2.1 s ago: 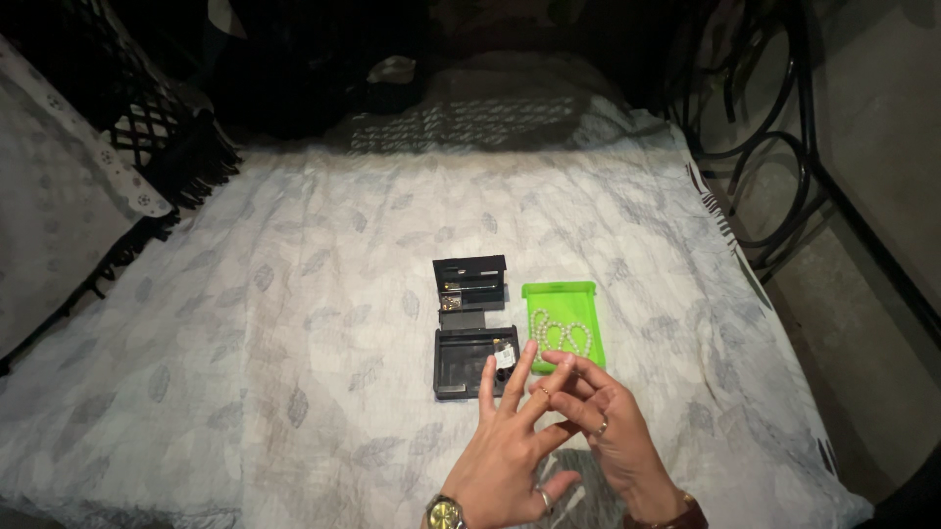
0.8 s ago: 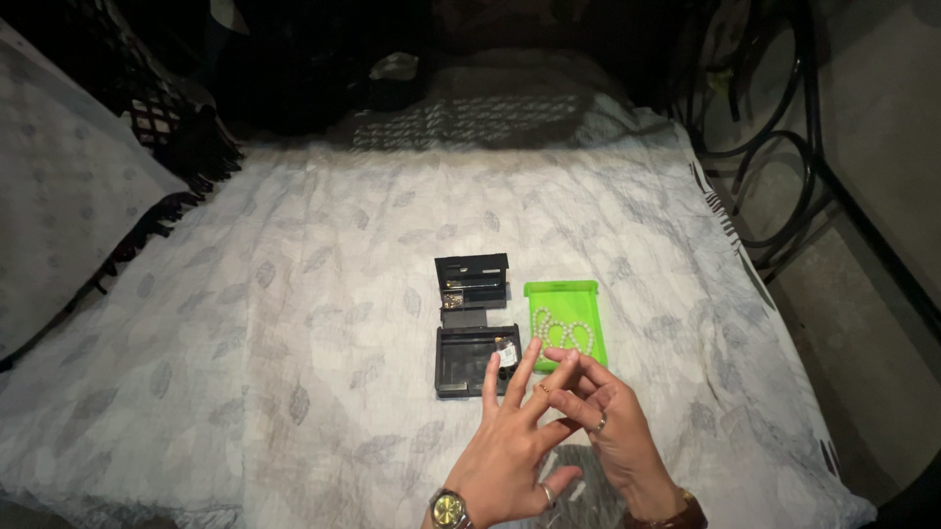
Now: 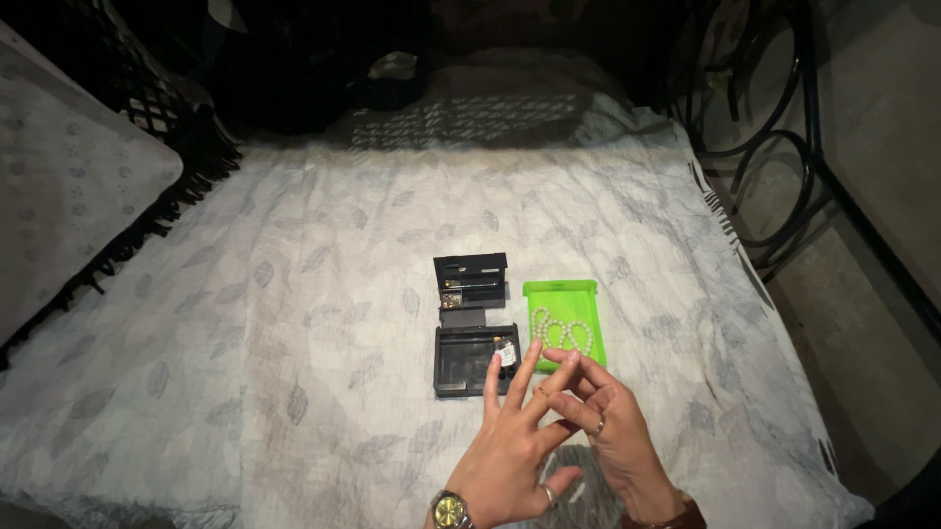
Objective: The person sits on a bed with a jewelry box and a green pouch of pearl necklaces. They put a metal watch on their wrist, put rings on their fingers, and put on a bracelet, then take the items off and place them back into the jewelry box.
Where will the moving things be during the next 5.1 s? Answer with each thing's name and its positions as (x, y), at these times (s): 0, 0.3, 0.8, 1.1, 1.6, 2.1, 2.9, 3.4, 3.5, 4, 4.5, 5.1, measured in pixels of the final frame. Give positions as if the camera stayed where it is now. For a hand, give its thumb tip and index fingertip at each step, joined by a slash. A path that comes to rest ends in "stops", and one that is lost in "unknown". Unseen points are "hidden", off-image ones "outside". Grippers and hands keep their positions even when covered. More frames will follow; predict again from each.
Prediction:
left hand: (576, 479)/(579, 435) (575, 480)/(573, 439) (575, 479)/(572, 439) (570, 473)/(579, 427) (572, 475)/(577, 430) (572, 476)/(588, 420) (573, 474)/(594, 414) (570, 474)/(594, 412) (567, 473)/(593, 411) (567, 470)/(585, 419) stops

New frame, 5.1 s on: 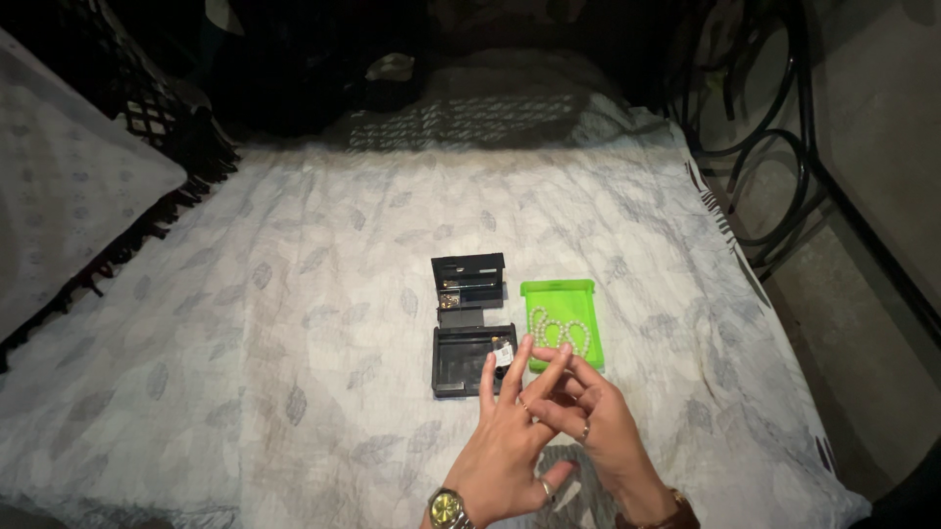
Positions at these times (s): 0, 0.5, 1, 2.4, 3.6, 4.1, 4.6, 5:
left hand: (566, 472)/(581, 419) (562, 474)/(584, 420) (563, 473)/(575, 426) (417, 373)/(505, 314) (532, 413)/(550, 353) (534, 420)/(552, 351) (526, 421)/(549, 349) (528, 418)/(517, 350)
right hand: (536, 408)/(538, 352) (537, 416)/(541, 350) (535, 412)/(539, 349) (520, 395)/(510, 385) (528, 386)/(526, 364) (515, 404)/(511, 399) (512, 410)/(509, 398) (537, 381)/(522, 369)

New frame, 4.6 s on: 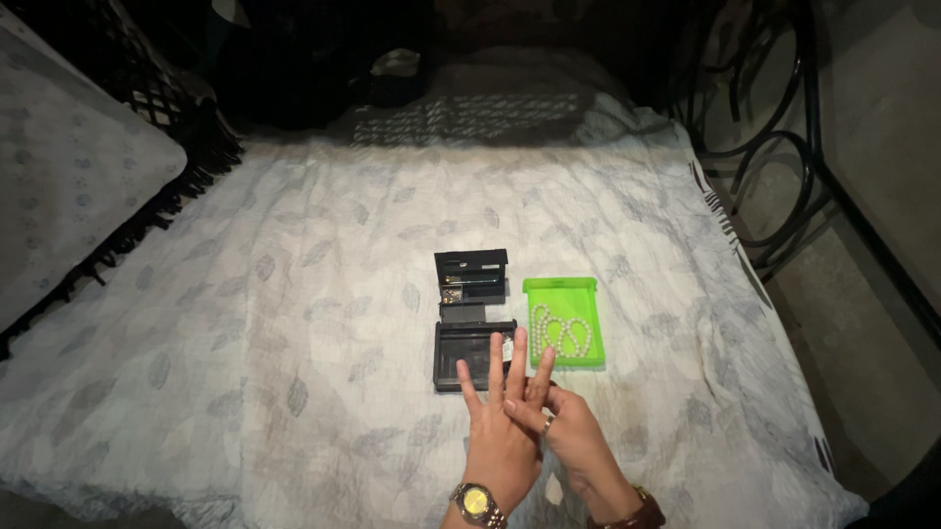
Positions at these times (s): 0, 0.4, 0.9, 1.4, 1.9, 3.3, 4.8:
left hand: (526, 417)/(550, 346) (527, 414)/(519, 346) (521, 384)/(515, 379) (557, 410)/(552, 399) (558, 419)/(522, 346) (574, 444)/(556, 364) (466, 350)/(459, 330)
right hand: (512, 406)/(509, 394) (537, 377)/(523, 366) (553, 370)/(531, 360) (541, 376)/(530, 359) (535, 379)/(522, 358) (523, 420)/(512, 384) (526, 404)/(522, 377)

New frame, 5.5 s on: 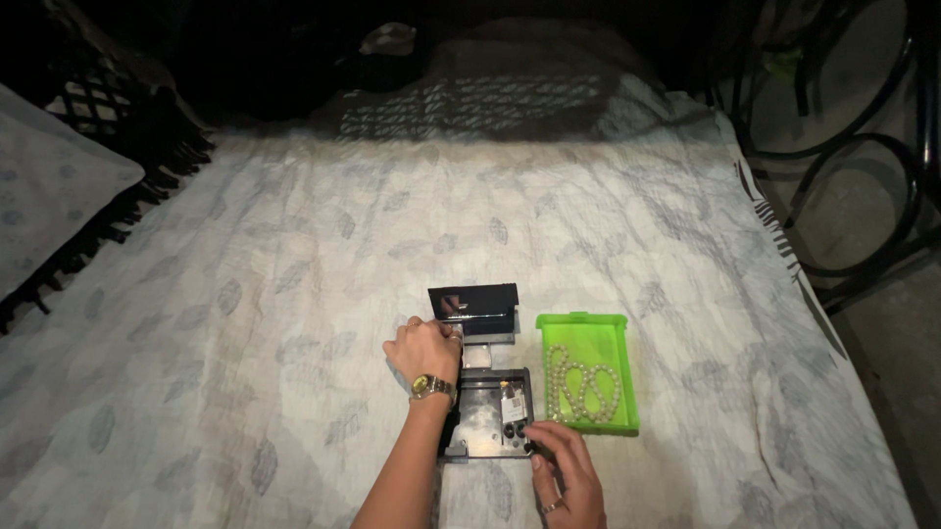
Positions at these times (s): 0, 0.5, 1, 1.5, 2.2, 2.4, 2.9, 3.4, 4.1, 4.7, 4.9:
thin gold chain bracelet: hidden hidden (458, 332) (488, 382) (524, 439) (524, 446) (530, 524) (547, 510) (558, 507) (552, 507) (551, 497)
left hand: (454, 336)/(447, 337) (450, 335)/(443, 338) (453, 330)/(449, 331) (463, 347)/(466, 349) (513, 406)/(507, 407) (510, 404)/(508, 403) (513, 433)/(516, 432) (497, 447)/(536, 440) (523, 480)/(544, 453) (556, 478)/(547, 456) (538, 459)/(538, 455)
right hand: (537, 458)/(530, 432) (537, 460)/(529, 437) (537, 461)/(530, 436) (537, 437)/(536, 415) (499, 442)/(517, 404) (497, 447)/(517, 405) (539, 441)/(529, 427) (558, 422)/(559, 416) (590, 423)/(580, 421) (557, 442)/(554, 440) (562, 446)/(554, 442)

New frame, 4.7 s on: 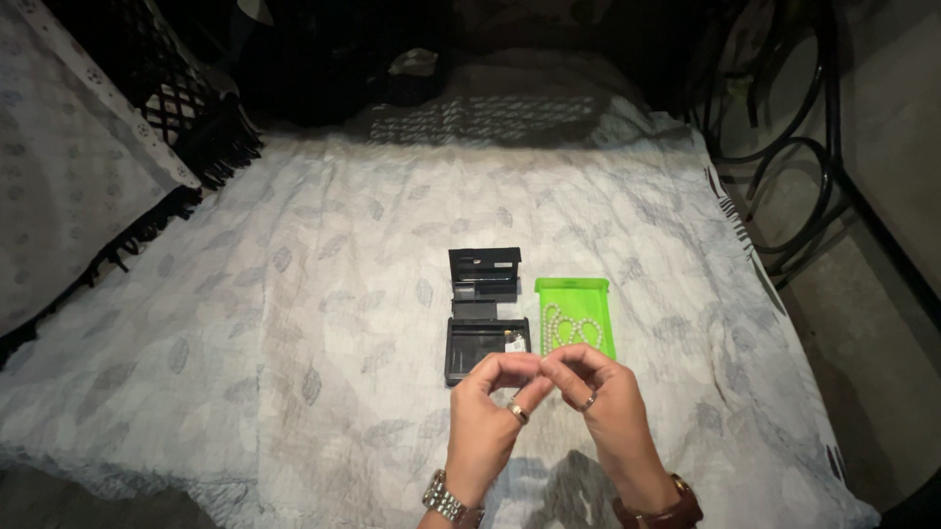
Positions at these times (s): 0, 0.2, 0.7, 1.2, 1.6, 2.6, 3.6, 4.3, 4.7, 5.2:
thin gold chain bracelet: (541, 373) (540, 371) (537, 375) (537, 378) (538, 383) (556, 384) (553, 379) (559, 389) (559, 389) (552, 397)
left hand: (547, 383)/(540, 369) (533, 373)/(533, 373) (489, 359)/(495, 367) (537, 387)/(536, 377) (536, 388)/(533, 379) (556, 395)/(548, 378) (550, 384)/(549, 384) (550, 389)/(553, 387) (553, 395)/(554, 395) (541, 392)/(546, 400)
right hand: (549, 366)/(547, 368) (553, 370)/(546, 370) (561, 383)/(554, 378) (552, 380)/(544, 376) (553, 382)/(542, 372) (569, 376)/(571, 361) (559, 387)/(561, 371) (578, 385)/(568, 384) (575, 388)/(565, 387) (583, 382)/(557, 387)

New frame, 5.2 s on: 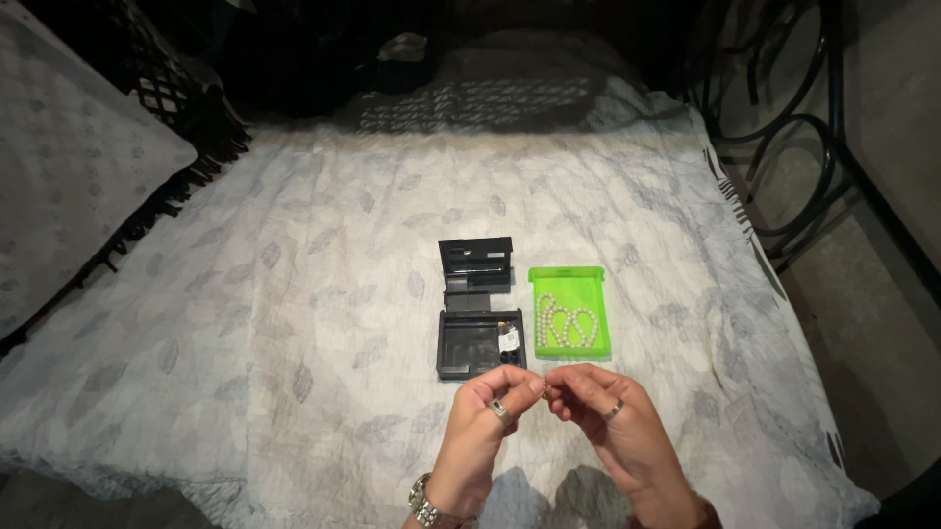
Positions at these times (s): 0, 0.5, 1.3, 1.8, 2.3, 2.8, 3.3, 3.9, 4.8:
thin gold chain bracelet: (545, 389) (552, 379) (549, 357) (546, 375) (532, 399) (546, 387) (534, 407) (576, 418) (575, 356)
left hand: (534, 385)/(539, 393) (535, 383)/(543, 392) (479, 348)/(496, 356) (524, 366)/(546, 372) (526, 373)/(536, 388) (546, 392)/(544, 371) (539, 384)/(546, 386) (601, 372)/(591, 368) (521, 372)/(537, 351)
right hand: (577, 374)/(552, 379) (567, 374)/(563, 370) (594, 359)/(579, 357) (547, 380)/(545, 359) (560, 387)/(564, 386) (593, 358)/(587, 358) (597, 352)/(588, 354) (521, 387)/(527, 353) (487, 266)/(465, 270)

